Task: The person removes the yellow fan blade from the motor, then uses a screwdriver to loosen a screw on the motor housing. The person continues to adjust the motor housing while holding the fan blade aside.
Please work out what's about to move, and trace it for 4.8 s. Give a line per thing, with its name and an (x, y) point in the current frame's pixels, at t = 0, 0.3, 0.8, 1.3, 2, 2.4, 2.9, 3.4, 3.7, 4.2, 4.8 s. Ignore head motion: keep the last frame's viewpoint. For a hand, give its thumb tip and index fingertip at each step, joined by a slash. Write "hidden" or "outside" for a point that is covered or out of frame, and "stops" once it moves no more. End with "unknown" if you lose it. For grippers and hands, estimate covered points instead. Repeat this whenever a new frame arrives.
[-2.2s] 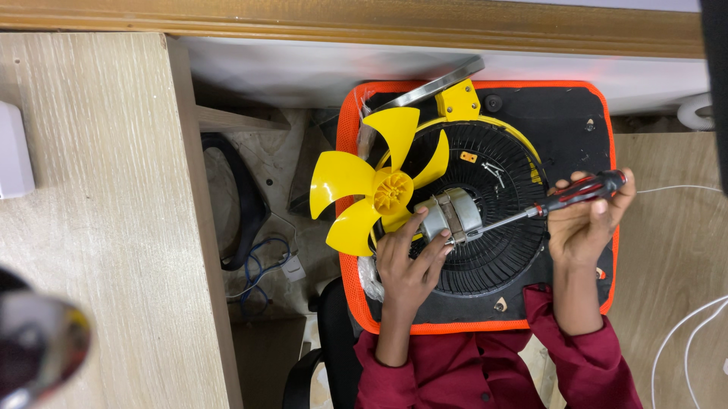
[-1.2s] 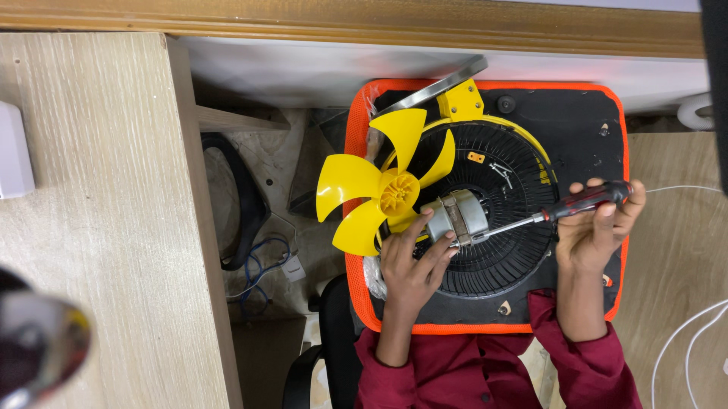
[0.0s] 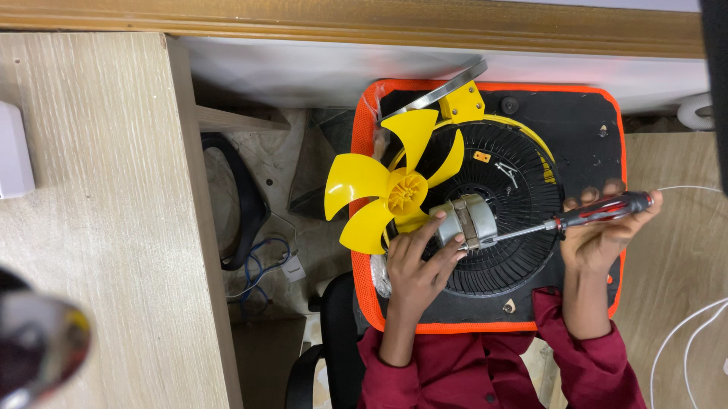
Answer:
red and black screwdriver: (578, 218) (573, 213) (570, 213) (565, 209) (571, 213) (577, 216) (577, 219) (572, 219) stops
right hand: (618, 224)/(644, 200) (614, 217)/(640, 195) (617, 211)/(635, 185) (602, 206)/(626, 178) (613, 207)/(636, 183) (620, 214)/(642, 192) (620, 223)/(645, 195) (614, 218)/(639, 191) (621, 216)/(643, 194) (620, 223)/(642, 198) (618, 215)/(642, 194)

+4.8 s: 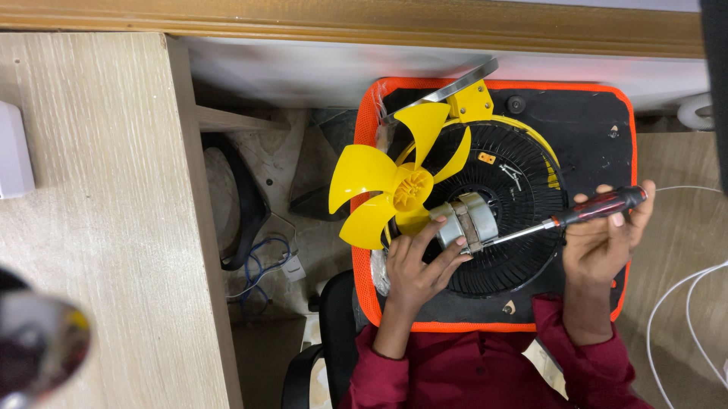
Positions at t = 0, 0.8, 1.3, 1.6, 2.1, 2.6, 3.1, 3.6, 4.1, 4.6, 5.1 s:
right hand: (620, 215)/(644, 194) (617, 222)/(647, 199) (621, 231)/(651, 201) (621, 234)/(654, 202) (617, 225)/(651, 198) (628, 221)/(657, 198) (625, 231)/(656, 203) (621, 221)/(652, 201) (619, 225)/(655, 200) (609, 213)/(640, 189) (627, 223)/(650, 195)

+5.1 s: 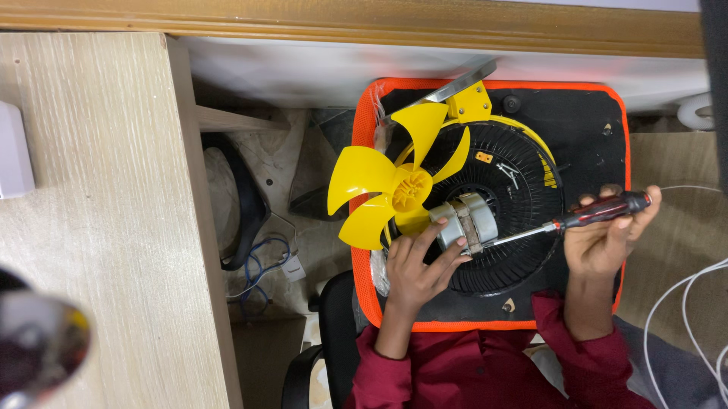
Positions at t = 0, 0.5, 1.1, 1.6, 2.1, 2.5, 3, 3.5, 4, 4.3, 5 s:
red and black screwdriver: (577, 218) (568, 217) (567, 218) (561, 216) (559, 213) (556, 214) (559, 216) (558, 218) (559, 219) (556, 216) (562, 220)
right hand: (625, 222)/(648, 194) (613, 220)/(639, 192) (612, 216)/(644, 191) (600, 212)/(629, 185) (601, 205)/(623, 179) (597, 213)/(622, 185) (603, 217)/(623, 189) (605, 211)/(618, 189) (608, 219)/(620, 191) (600, 213)/(616, 188) (601, 221)/(630, 193)

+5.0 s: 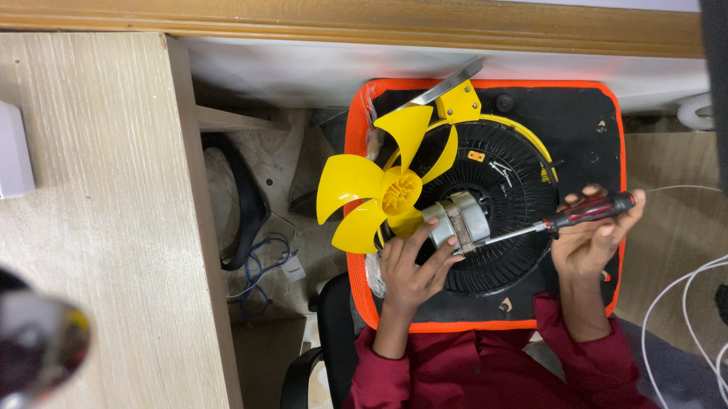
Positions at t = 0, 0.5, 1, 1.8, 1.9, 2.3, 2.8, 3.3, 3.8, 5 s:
right hand: (602, 220)/(631, 193) (603, 215)/(626, 187) (606, 226)/(624, 196) (604, 216)/(623, 192) (600, 215)/(622, 191) (606, 217)/(624, 190) (600, 210)/(622, 188) (598, 214)/(618, 186) (590, 213)/(618, 183) (596, 209)/(624, 185)

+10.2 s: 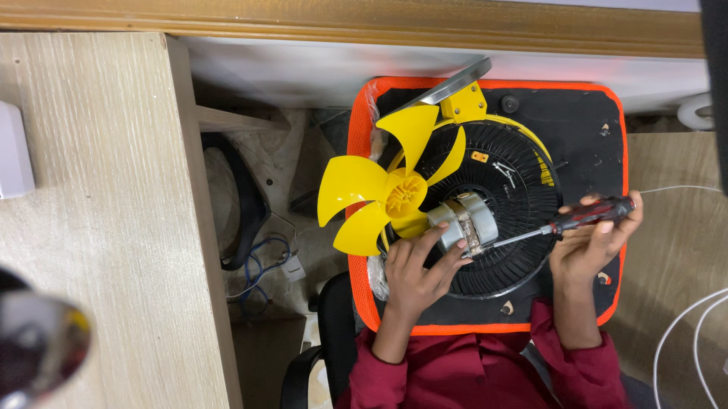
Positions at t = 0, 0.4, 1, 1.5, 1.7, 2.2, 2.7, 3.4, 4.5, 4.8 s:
red and black screwdriver: (568, 223) (564, 218) (569, 217) (537, 221) (535, 223) (538, 240) (557, 241) (554, 230) (547, 230) (548, 233)
silver fan motor: (464, 224) (464, 222) (469, 222) (435, 222) (430, 223) (431, 230) (456, 235) (448, 225) (440, 226) (440, 226)
left hand: (467, 261)/(465, 241) (468, 256)/(466, 239) (474, 258)/(472, 240) (437, 260)/(431, 240) (429, 262)/(424, 240) (432, 269)/(428, 247) (457, 271)/(456, 253) (450, 262)/(447, 242) (442, 264)/(438, 244) (442, 263)/(439, 245)
right hand: (607, 221)/(630, 195) (604, 214)/(630, 189) (608, 214)/(633, 188) (576, 216)/(603, 192) (570, 226)/(604, 199) (579, 241)/(607, 221) (600, 242)/(621, 220) (595, 234)/(621, 212) (581, 234)/(616, 211) (582, 241)/(620, 216)

